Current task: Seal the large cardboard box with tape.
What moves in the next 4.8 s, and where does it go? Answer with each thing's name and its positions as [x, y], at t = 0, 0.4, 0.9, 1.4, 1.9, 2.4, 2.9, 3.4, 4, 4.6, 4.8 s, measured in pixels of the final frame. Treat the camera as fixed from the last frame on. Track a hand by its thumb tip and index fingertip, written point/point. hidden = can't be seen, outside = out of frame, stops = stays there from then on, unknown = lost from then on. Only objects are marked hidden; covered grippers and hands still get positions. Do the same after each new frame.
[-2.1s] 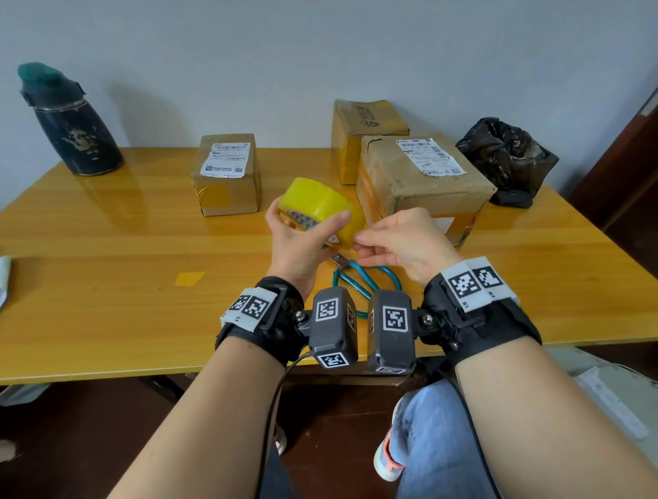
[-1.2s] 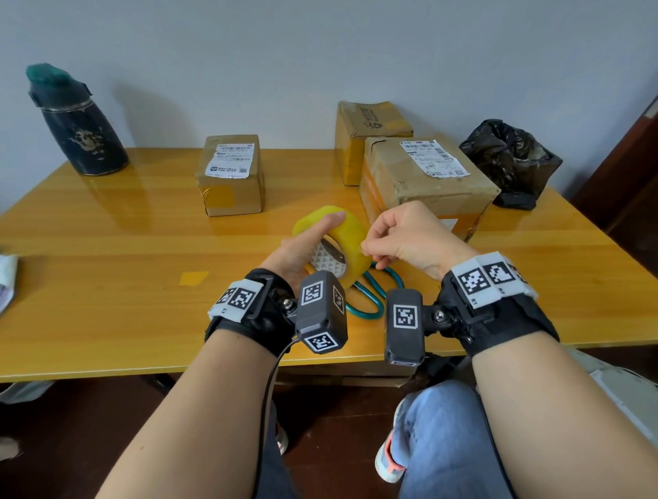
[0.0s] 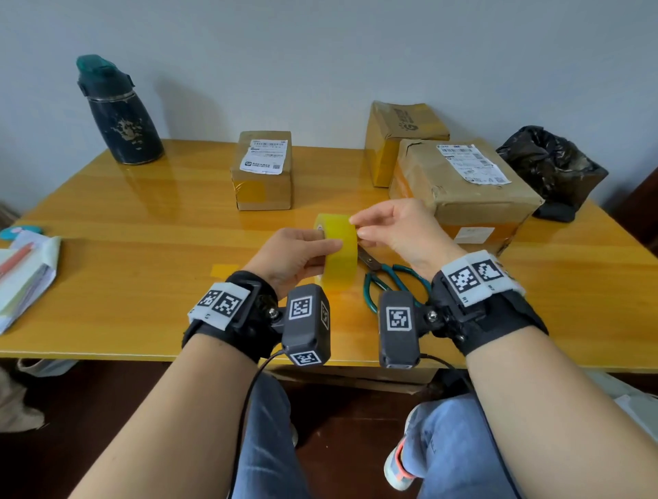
yellow tape roll: [337, 251] [335, 251] [335, 252] [335, 252] [335, 252] [335, 250] [334, 251] [336, 251] [336, 252] [341, 253] [349, 260]
left hand: [342, 246]/[343, 246] [340, 245]/[338, 243] [341, 245]/[343, 246] [342, 242]/[347, 239] [343, 246]/[346, 242] [339, 243]/[345, 238] [337, 234]/[343, 239] [331, 228]/[338, 235] [331, 227]/[342, 235] [338, 209]/[328, 215] [369, 260]/[363, 219]
right hand: [357, 231]/[349, 221] [338, 233]/[337, 233] [350, 224]/[348, 232] [342, 233]/[336, 221] [350, 228]/[344, 235] [339, 240]/[332, 217] [342, 232]/[336, 227] [342, 229]/[346, 237] [340, 233]/[336, 222] [356, 216]/[355, 222] [356, 210]/[356, 213]

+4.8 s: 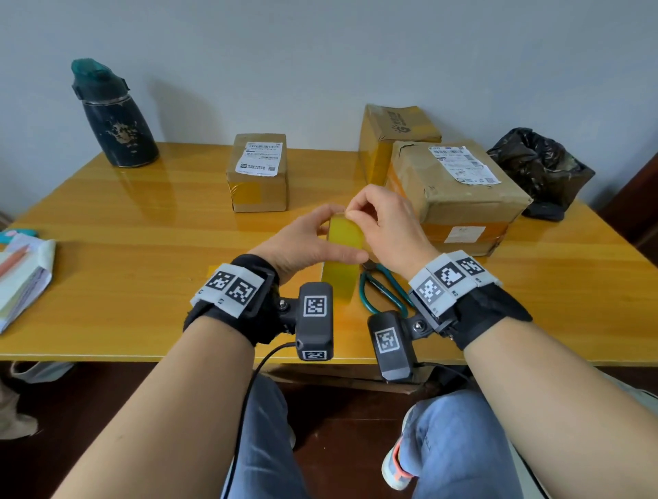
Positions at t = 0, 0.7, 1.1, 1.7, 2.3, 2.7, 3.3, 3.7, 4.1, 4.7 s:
yellow tape roll: [343, 259] [353, 273] [354, 274] [356, 276] [357, 276] [359, 278] [362, 282] [373, 278] [373, 273] [387, 241]
left hand: [363, 259]/[357, 219] [377, 264]/[351, 230] [373, 269]/[353, 230] [372, 274]/[363, 238] [382, 260]/[363, 241] [380, 253]/[363, 245] [384, 250]/[373, 247] [405, 290]/[381, 241] [397, 267]/[374, 253] [403, 203]/[392, 223]
right hand: [350, 209]/[350, 213] [357, 228]/[350, 226] [353, 234]/[344, 218] [356, 224]/[356, 230] [366, 225]/[366, 230] [375, 218]/[373, 222] [389, 208]/[386, 213] [409, 217]/[406, 221] [424, 221]/[418, 225] [433, 204]/[446, 204]

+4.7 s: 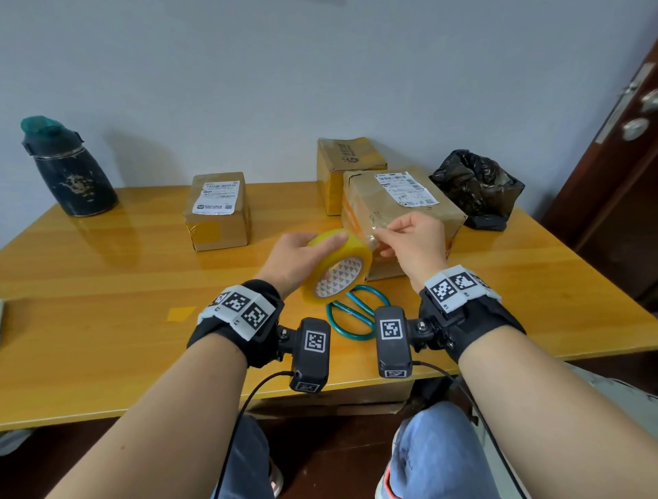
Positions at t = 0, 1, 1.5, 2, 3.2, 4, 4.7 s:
yellow tape roll: [336, 269] [332, 225] [334, 227] [334, 230] [337, 238] [342, 249] [348, 244]
left hand: [345, 232]/[340, 250] [364, 196]/[334, 197] [364, 199]/[334, 200] [362, 205]/[333, 206] [361, 209]/[333, 215] [362, 213]/[340, 228] [370, 230]/[360, 199]
right hand: [376, 229]/[387, 229] [402, 198]/[401, 208] [398, 200]/[400, 202] [393, 205]/[397, 211] [366, 228]/[365, 213] [371, 214]/[374, 207] [381, 212]/[385, 197]

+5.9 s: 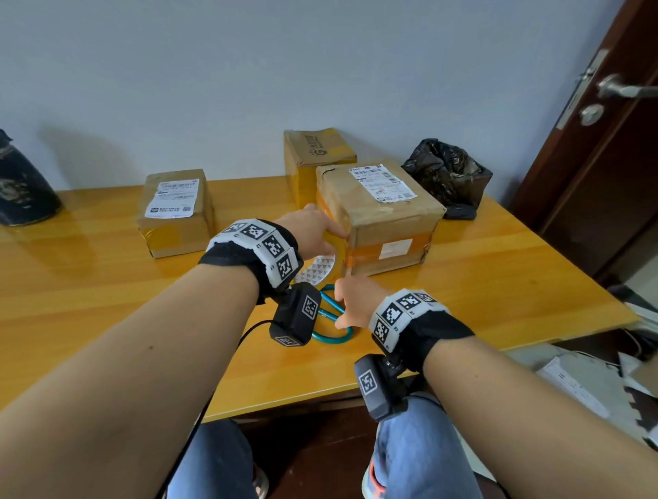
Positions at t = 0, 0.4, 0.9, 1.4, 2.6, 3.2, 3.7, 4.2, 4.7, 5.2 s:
yellow tape roll: [319, 261] [326, 261] [321, 260] [309, 263] [297, 259] [295, 259] [296, 258] [290, 267] [283, 263] [273, 259]
teal-handled scissors: [328, 309] [375, 311] [399, 315] [385, 309] [352, 289] [336, 277] [337, 280] [349, 283] [337, 282] [327, 299]
left hand: [338, 249]/[350, 231] [339, 247]/[346, 226] [326, 257]/[329, 222] [317, 259]/[311, 225] [302, 256]/[301, 224] [302, 252]/[301, 221] [293, 253]/[298, 225] [283, 263]/[294, 235] [275, 264]/[282, 228] [269, 260]/[267, 226]
right hand: [343, 322]/[344, 304] [387, 315]/[397, 320] [362, 316]/[408, 328] [348, 301]/[385, 331] [325, 273]/[354, 309] [334, 265]/[340, 280] [329, 271]/[345, 298] [344, 276]/[357, 291] [329, 282]/[351, 300] [319, 230]/[346, 250]

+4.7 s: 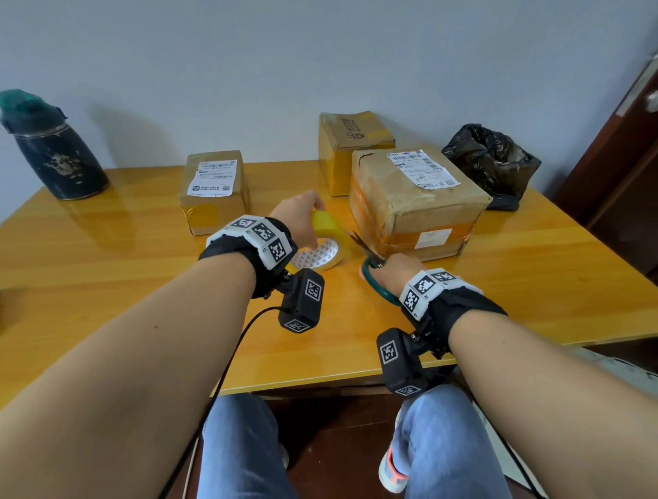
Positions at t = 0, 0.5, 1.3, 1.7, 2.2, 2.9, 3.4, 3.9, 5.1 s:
yellow tape roll: [320, 245] [310, 241] [311, 242] [310, 242] [288, 233] [277, 252] stops
teal-handled scissors: [376, 265] [377, 281] stops
left hand: [312, 245]/[319, 210] [306, 242]/[304, 208] [306, 241]/[304, 209] [303, 242]/[300, 206] [296, 228]/[283, 211] [395, 193]/[376, 213] [400, 193]/[380, 206] [398, 194]/[385, 205] [394, 194]/[384, 205]
right hand: [364, 266]/[386, 286] [359, 213]/[386, 234] [380, 208]/[405, 176] [369, 219]/[403, 178] [378, 212]/[422, 168] [413, 216]/[416, 197] [438, 202]/[426, 193] [440, 203]/[426, 186] [440, 217]/[417, 180]

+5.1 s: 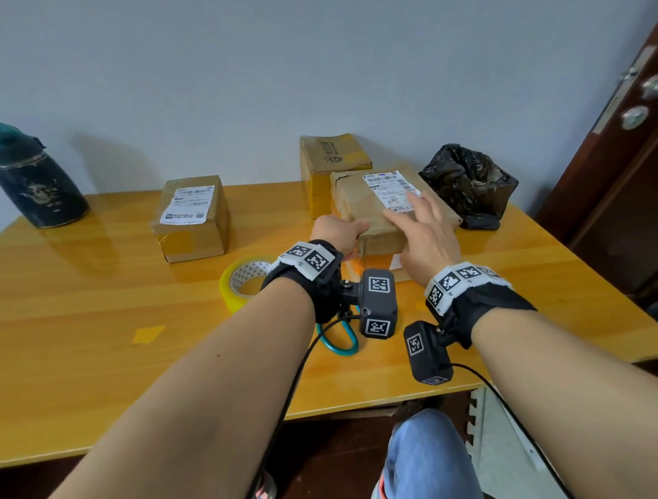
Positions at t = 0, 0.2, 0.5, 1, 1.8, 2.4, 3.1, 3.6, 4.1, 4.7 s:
large cardboard box: [392, 222] [392, 222] [392, 222] [392, 222] [392, 222] [396, 223] [402, 222] [331, 192] [300, 226] [306, 220]
left hand: [366, 220]/[355, 232] [367, 219]/[356, 231] [367, 220]/[358, 230] [381, 245]/[363, 236] [383, 243]/[362, 250] [390, 248]/[358, 248] [379, 204]/[354, 228] [297, 188]/[245, 181] [249, 197]/[231, 212] [284, 189]/[259, 206]
right hand: [413, 242]/[389, 205] [408, 232]/[395, 196] [408, 233]/[392, 195] [392, 240]/[390, 215] [389, 237]/[383, 213] [391, 230]/[415, 175] [447, 202]/[443, 215] [372, 204]/[371, 214] [366, 187]/[388, 197] [365, 186]/[366, 206]

